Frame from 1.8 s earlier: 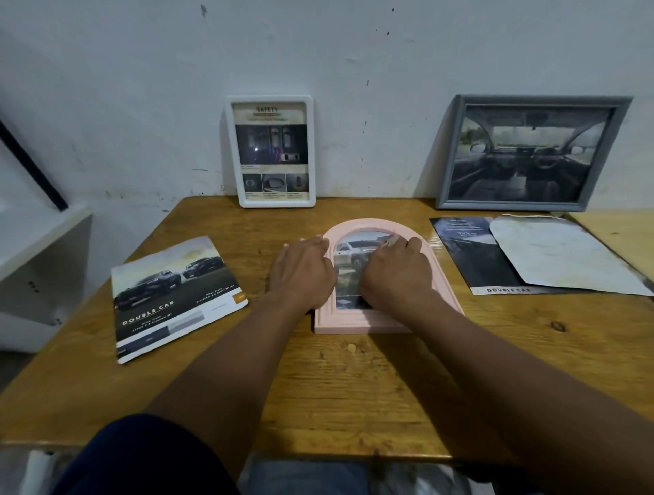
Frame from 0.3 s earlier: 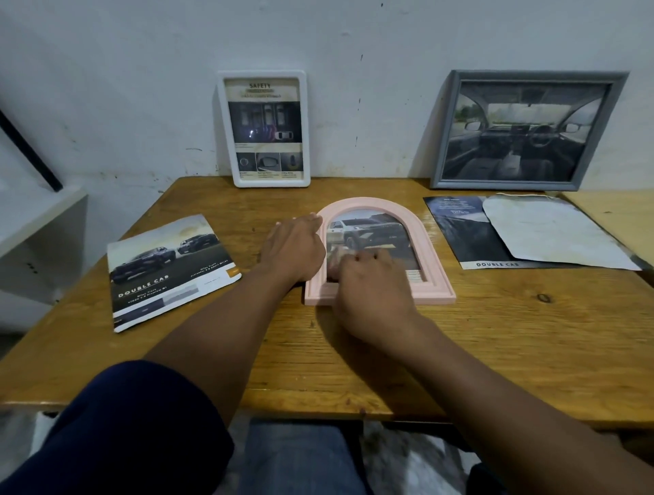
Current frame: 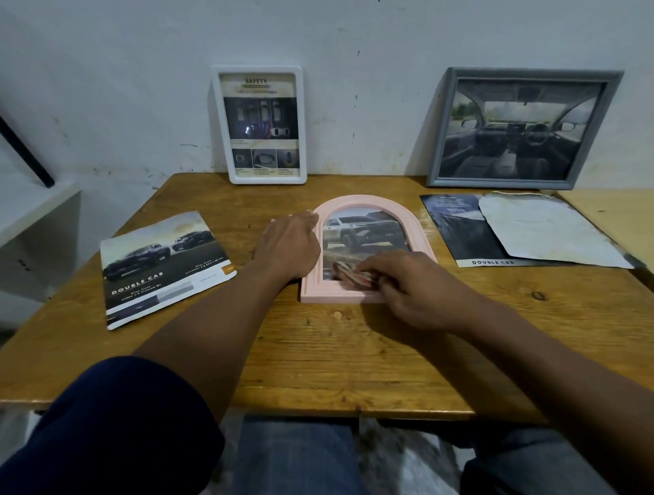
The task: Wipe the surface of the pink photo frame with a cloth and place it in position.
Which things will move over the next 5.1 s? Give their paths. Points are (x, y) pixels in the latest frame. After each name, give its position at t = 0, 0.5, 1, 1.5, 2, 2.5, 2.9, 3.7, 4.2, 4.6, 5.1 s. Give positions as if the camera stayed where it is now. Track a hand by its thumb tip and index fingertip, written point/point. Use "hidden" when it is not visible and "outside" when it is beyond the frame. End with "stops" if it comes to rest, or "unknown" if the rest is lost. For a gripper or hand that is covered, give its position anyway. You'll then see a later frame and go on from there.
red checked cloth: (356, 274) (452, 222) (386, 217) (421, 279) (348, 198) (319, 280) (391, 291) (317, 214) (402, 224) (410, 274) (315, 289)
left hand: (309, 230)/(315, 213) (324, 214)/(317, 209) (351, 214)/(351, 196) (350, 215)/(349, 200) (306, 224)/(322, 213) (312, 217)/(320, 210) (311, 221)/(320, 206) (304, 229)/(304, 223) (319, 233)/(321, 216) stops
right hand: (380, 280)/(357, 270) (459, 194)/(445, 206) (401, 221)/(391, 200) (448, 303)/(431, 275) (354, 200)/(350, 211) (329, 287)/(306, 264) (421, 310)/(392, 294) (337, 214)/(318, 204) (405, 239)/(413, 234) (421, 306)/(425, 282) (330, 320)/(318, 287)

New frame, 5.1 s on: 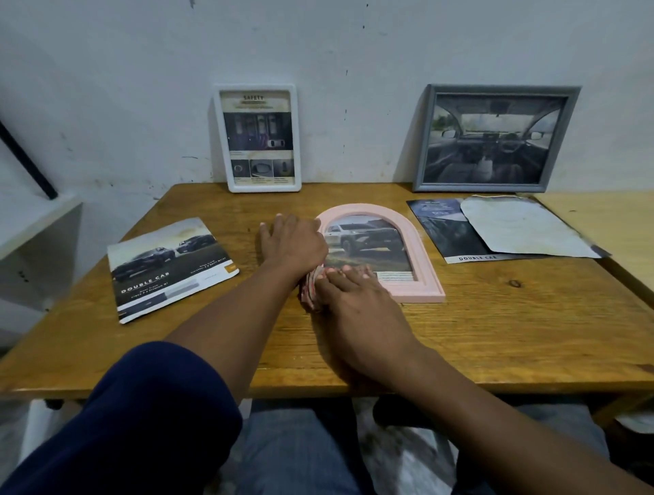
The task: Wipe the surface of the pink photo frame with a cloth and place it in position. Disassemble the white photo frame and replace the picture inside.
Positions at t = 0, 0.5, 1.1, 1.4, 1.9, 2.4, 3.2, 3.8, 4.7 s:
pink arched photo frame: (370, 251) (370, 251) (350, 218) (361, 196) (363, 194) (364, 146) (368, 135) (369, 129) (369, 129)
red checked cloth: (312, 289) (442, 238) (454, 287) stops
left hand: (318, 235)/(316, 221) (325, 234)/(303, 233) (313, 189)/(299, 176) (312, 166)/(300, 170) (315, 168)/(308, 207) (325, 137)/(314, 159) (335, 131)/(326, 137) (330, 140)/(311, 129) (222, 145)/(224, 149)
right hand: (327, 308)/(316, 281) (448, 233)/(445, 237) (406, 205)/(404, 215) (415, 180)/(412, 180) (418, 189)/(407, 194) (417, 147)/(408, 156) (407, 146)/(408, 140) (400, 144)/(405, 135) (293, 151)/(294, 151)

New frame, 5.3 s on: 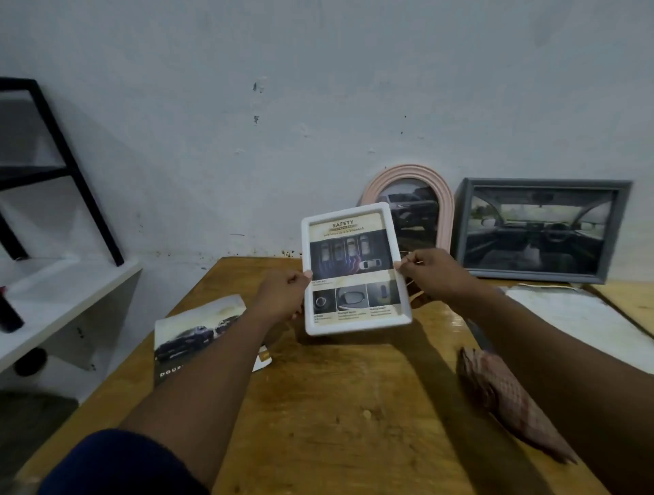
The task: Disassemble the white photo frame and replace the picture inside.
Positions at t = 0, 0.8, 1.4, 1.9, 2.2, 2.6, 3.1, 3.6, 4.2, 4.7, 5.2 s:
white photo frame: (354, 268) (400, 311) (379, 347) stops
brown backing board with stand: hidden (426, 336) (377, 345) (382, 348) (382, 348) (388, 351) (388, 336) (384, 326) (456, 282) (516, 318) (507, 324)
safety brochure picture with yellow truck on reverse: (354, 268) hidden hidden hidden hidden hidden hidden hidden (380, 345) stops
left hand: (310, 267)/(315, 285) (354, 243)/(363, 262) (333, 311)/(328, 318) (350, 303)/(339, 289) (353, 301)/(340, 291) (358, 298)/(339, 288) (347, 279)/(336, 284) (345, 278)/(348, 294) (405, 264)/(394, 259) (477, 325)/(465, 320) (453, 320)/(446, 303)
right hand: (397, 262)/(396, 273) (391, 253)/(397, 271) (386, 315)/(385, 310) (411, 303)/(417, 303) (407, 303)/(411, 305) (395, 290)/(421, 287) (409, 272)/(414, 276) (413, 261)/(416, 265) (494, 277)/(484, 274) (531, 313)/(545, 301) (460, 304)/(458, 297)

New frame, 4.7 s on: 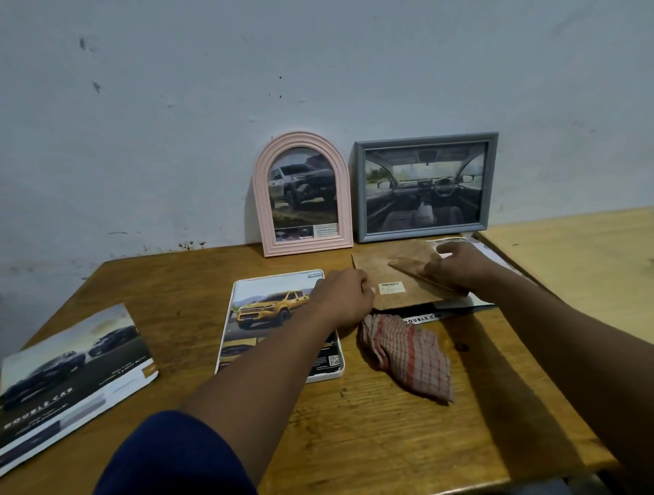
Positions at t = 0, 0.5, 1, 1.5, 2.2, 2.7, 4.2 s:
brown backing board with stand: (406, 276) (392, 284) stops
safety brochure picture with yellow truck on reverse: (276, 318) (276, 318) (276, 318) (276, 318) (276, 318) (266, 317) (488, 269)
left hand: (375, 288)/(367, 285) (351, 288)/(347, 272) (189, 313)/(180, 296) (244, 310)/(236, 291) (242, 309)/(234, 290) (238, 303)/(229, 284) (461, 281)/(449, 286)
right hand: (421, 267)/(434, 253) (354, 271)/(354, 264) (211, 306)/(212, 307) (299, 282)/(318, 275) (289, 285)/(313, 277) (279, 266)/(285, 241) (493, 278)/(495, 264)

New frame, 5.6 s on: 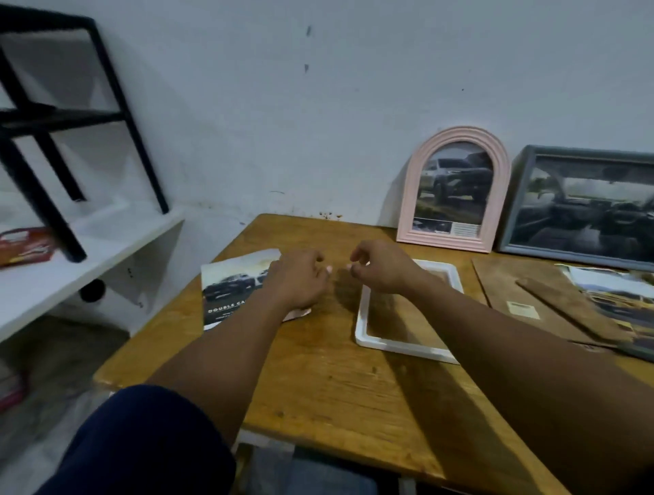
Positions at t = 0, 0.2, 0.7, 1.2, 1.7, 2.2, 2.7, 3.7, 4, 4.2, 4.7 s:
brown backing board with stand: (542, 301) (542, 301) (542, 301) (542, 301) (542, 301) (542, 301) (542, 301) (539, 260) (469, 264) (426, 285) (412, 304)
Double Cab brochure picture with two trucks: (243, 290) (243, 290) (267, 284) (408, 293) (415, 306) (416, 308) (439, 317) (439, 317) (439, 317) (439, 317) hidden
left hand: (330, 265)/(322, 256) (269, 274)/(261, 267) (255, 278)/(250, 272) (386, 275)/(380, 259) (382, 289)/(380, 275) (380, 289)/(381, 279) (428, 271)/(426, 259) (487, 259)/(486, 250) (422, 254)/(421, 247) (382, 269)/(379, 267) (371, 283)/(376, 287)
right hand: (344, 268)/(349, 263) (296, 286)/(312, 287) (294, 279)/(294, 278) (444, 293)/(451, 290) (449, 317)/(462, 298) (431, 312)/(441, 291) (514, 272)/(531, 269) (546, 261)/(581, 265) (482, 265)/(511, 265) (430, 278)/(470, 286) (420, 306)/(461, 304)

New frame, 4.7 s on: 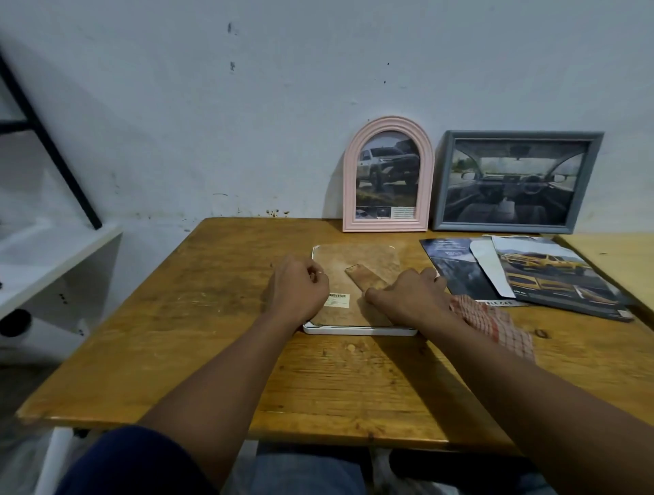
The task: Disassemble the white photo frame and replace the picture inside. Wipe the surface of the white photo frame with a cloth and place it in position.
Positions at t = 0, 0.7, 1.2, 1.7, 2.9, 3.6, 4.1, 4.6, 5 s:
red checked cloth: (495, 324) (495, 324) (495, 324) (495, 324) (495, 324) (495, 324) (507, 342) (478, 280) (341, 229)
white photo frame: (360, 291) (360, 291) (360, 291) (360, 291) (374, 256) (364, 290) (370, 293) stops
Double Cab brochure picture with two trucks: hidden hidden hidden hidden (376, 255) (360, 288) (370, 292) stops
left hand: (319, 273)/(325, 276) (320, 273)/(324, 265) (332, 258)/(332, 253) (337, 263)/(331, 252) (365, 200)/(380, 225) (328, 267)/(315, 285) (375, 276)/(363, 250) (362, 272)/(350, 250) (320, 271)/(320, 265)
right hand: (366, 288)/(404, 281) (375, 262)/(405, 265) (366, 258)/(377, 264) (375, 271)/(377, 263) (392, 188)/(385, 181) (386, 278)/(392, 267) (422, 285)/(423, 265) (466, 279)/(458, 280) (353, 251)/(343, 242)

